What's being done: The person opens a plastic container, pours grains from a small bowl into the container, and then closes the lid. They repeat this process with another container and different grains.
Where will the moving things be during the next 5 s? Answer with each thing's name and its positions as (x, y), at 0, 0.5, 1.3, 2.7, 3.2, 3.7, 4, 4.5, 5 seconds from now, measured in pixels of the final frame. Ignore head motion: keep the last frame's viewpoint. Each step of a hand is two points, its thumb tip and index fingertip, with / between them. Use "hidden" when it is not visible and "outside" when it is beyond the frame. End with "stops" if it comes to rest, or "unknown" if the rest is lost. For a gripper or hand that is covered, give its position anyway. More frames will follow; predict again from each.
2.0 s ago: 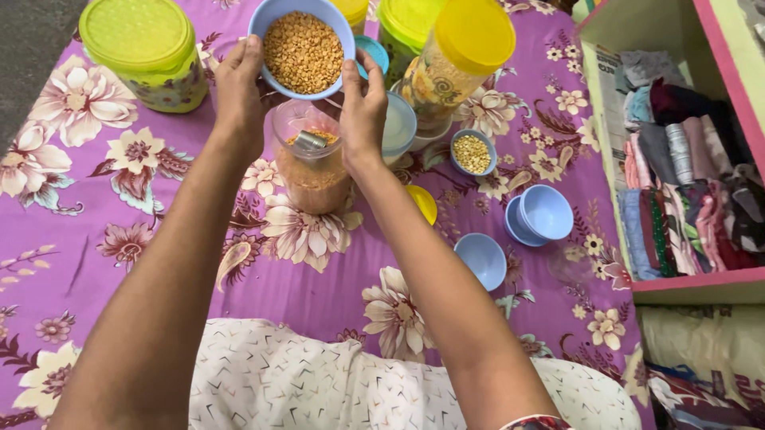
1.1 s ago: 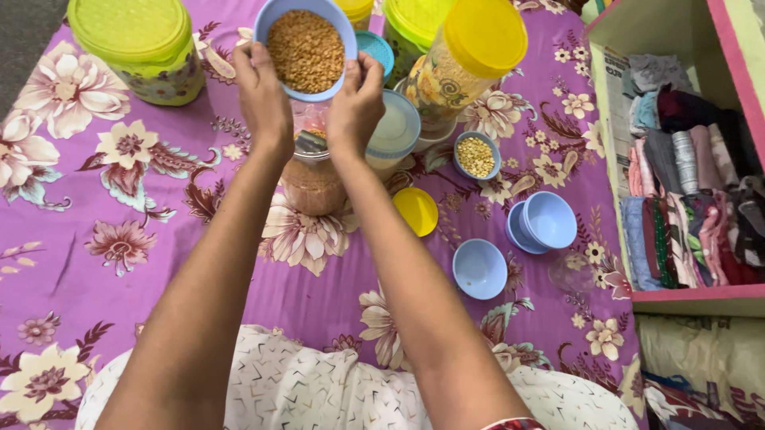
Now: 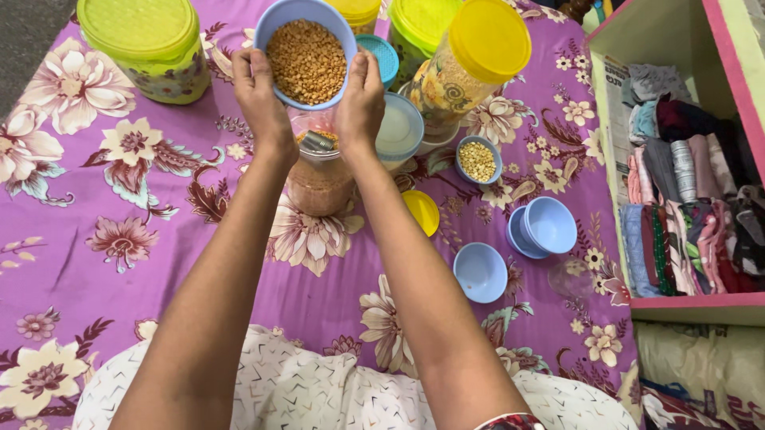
left hand: (254, 51)/(267, 63) (258, 53)/(270, 56) (260, 51)/(269, 41) (267, 56)/(266, 37) (266, 59)/(267, 38) (267, 56)/(270, 32) (268, 59)/(269, 36) (268, 60)/(269, 38) (267, 59)/(277, 47)
right hand: (363, 54)/(354, 48) (365, 58)/(355, 49) (366, 58)/(363, 44) (367, 63)/(367, 47) (366, 65)/(366, 49) (366, 67)/(362, 56) stops

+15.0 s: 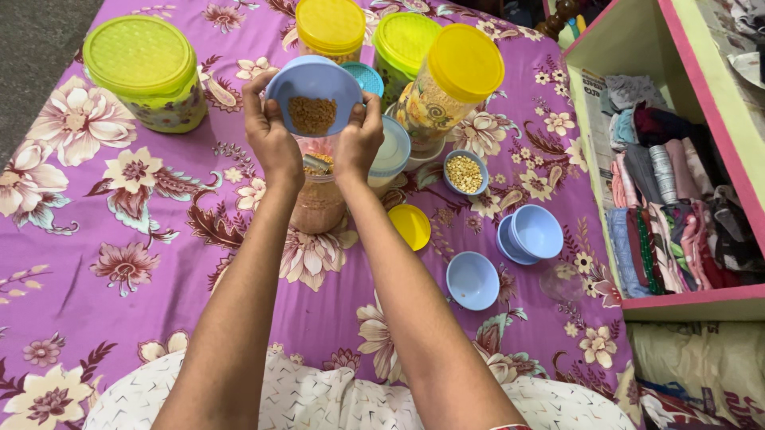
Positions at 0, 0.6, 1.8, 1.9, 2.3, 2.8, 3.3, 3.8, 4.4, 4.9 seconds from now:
left hand: (271, 100)/(274, 76) (278, 105)/(279, 79) (283, 110)/(279, 81) (284, 111)/(279, 82) (282, 114)/(277, 85) (281, 116)/(274, 89) (279, 118)/(274, 91) (279, 119)/(272, 92) (274, 117)/(267, 89) (265, 94)/(261, 86)
right hand: (360, 103)/(356, 96) (364, 108)/(358, 99) (365, 113)/(360, 99) (365, 112)/(361, 99) (363, 113)/(359, 99) (356, 132)/(355, 99) (355, 134)/(354, 100) (360, 119)/(352, 97) (357, 112)/(349, 93) (351, 95)/(348, 95)

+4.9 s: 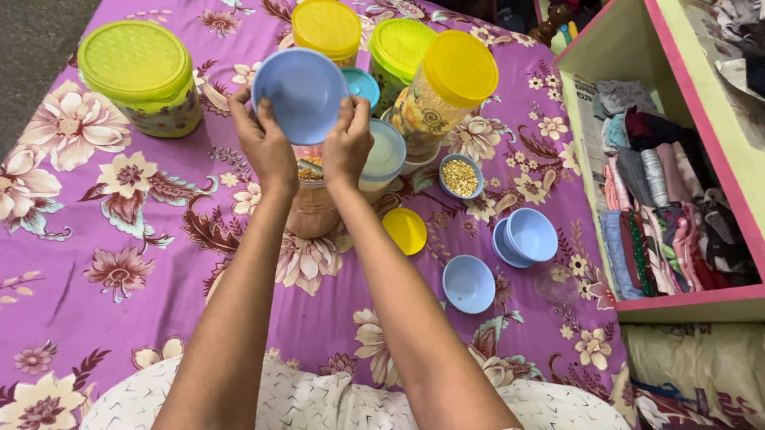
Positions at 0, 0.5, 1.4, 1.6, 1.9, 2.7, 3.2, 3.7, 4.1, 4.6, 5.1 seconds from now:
light blue plastic bowl: (300, 97) (307, 95) (448, 142) (463, 156) (463, 173) (452, 215) (452, 218) (464, 228) stops
left hand: (262, 100)/(259, 92) (270, 95)/(264, 89) (422, 145)/(413, 125) (441, 158)/(433, 138) (445, 174)/(433, 158) (440, 218)/(424, 207) (445, 222)/(429, 212) (428, 226)/(424, 220) (408, 223)/(407, 218) (392, 228)/(375, 211) (389, 225)/(364, 210)
right hand: (348, 100)/(344, 101) (353, 97)/(355, 94) (485, 143)/(486, 139) (498, 162)/(498, 157) (493, 176)/(496, 174) (476, 218)/(478, 220) (474, 221)/(476, 220) (488, 233)/(490, 235) (456, 234)/(462, 211) (420, 233)/(429, 216) (414, 224)/(426, 210)

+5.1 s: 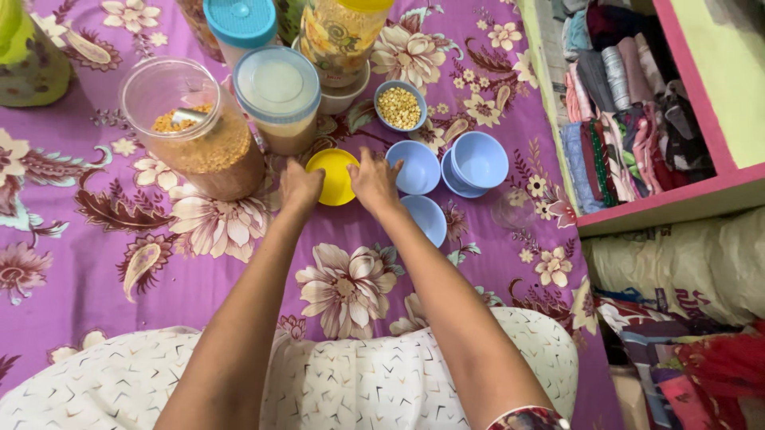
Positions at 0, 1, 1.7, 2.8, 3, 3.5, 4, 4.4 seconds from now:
round yellow jar lid: (333, 177) (317, 102) (187, 62) (152, 94) (160, 95) (171, 95) (175, 96) (177, 94)
left hand: (320, 171)/(292, 159) (296, 108)/(272, 87) (103, 63)/(129, 58) (106, 90)/(102, 89) (83, 72)/(107, 87) (95, 60)/(118, 75) (104, 50)/(121, 66) (109, 41)/(132, 63)
right hand: (349, 167)/(362, 149) (339, 94)/(352, 75) (240, 100)/(239, 47) (202, 104)/(201, 78) (191, 70)/(201, 60) (209, 78)/(197, 57) (216, 85)/(203, 66) (214, 87)/(206, 68)

